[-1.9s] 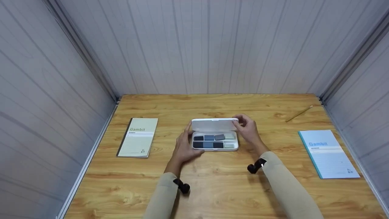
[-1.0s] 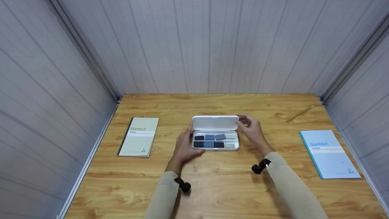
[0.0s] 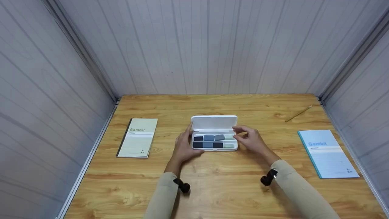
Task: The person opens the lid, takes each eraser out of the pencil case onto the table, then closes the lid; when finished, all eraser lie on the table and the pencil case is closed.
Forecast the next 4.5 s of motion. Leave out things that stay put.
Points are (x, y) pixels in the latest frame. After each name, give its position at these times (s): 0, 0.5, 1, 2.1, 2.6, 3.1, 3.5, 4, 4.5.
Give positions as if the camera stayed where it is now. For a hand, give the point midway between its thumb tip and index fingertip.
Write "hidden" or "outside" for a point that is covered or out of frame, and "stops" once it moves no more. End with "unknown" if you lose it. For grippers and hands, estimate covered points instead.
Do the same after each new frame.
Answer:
pale green eraser: (229, 137) (229, 137) (229, 137) (230, 138) (232, 137) (233, 134) (238, 132) (246, 129) (254, 129)
right hand: (231, 131) (228, 136) (227, 137) (227, 139) (230, 136) (230, 132) (235, 131) (245, 129) (252, 128)

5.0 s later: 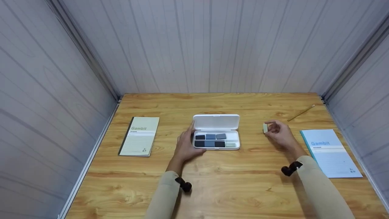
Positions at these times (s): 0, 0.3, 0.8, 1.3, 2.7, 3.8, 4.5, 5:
right hand: (263, 127) (263, 128) (264, 127) (263, 126) (235, 131) (219, 135) (217, 135) (216, 137)

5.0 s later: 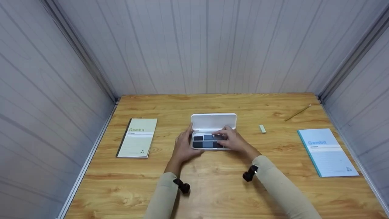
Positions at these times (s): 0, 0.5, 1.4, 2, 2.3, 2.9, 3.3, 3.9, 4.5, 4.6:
gray eraser: (219, 137) (220, 135) (223, 131) (231, 130) (236, 130) (241, 126) stops
right hand: (214, 137) (216, 135) (220, 131) (229, 130) (234, 129) (240, 126) stops

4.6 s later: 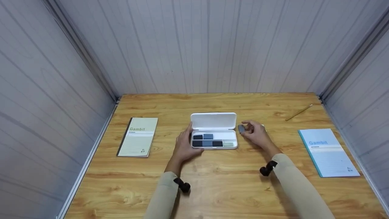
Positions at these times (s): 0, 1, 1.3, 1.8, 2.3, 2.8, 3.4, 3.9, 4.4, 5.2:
right hand: (240, 127) (231, 128) (224, 129) (214, 131) (208, 133) (204, 135) stops

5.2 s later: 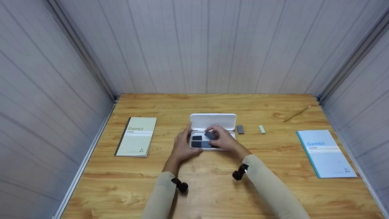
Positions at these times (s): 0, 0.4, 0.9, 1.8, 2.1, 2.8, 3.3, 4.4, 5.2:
blue eraser: (210, 135) (211, 132) (213, 132) (220, 134) (226, 133) (243, 129) stops
right hand: (205, 136) (209, 133) (210, 133) (218, 134) (225, 133) (242, 129) (245, 127) (245, 127) (241, 128)

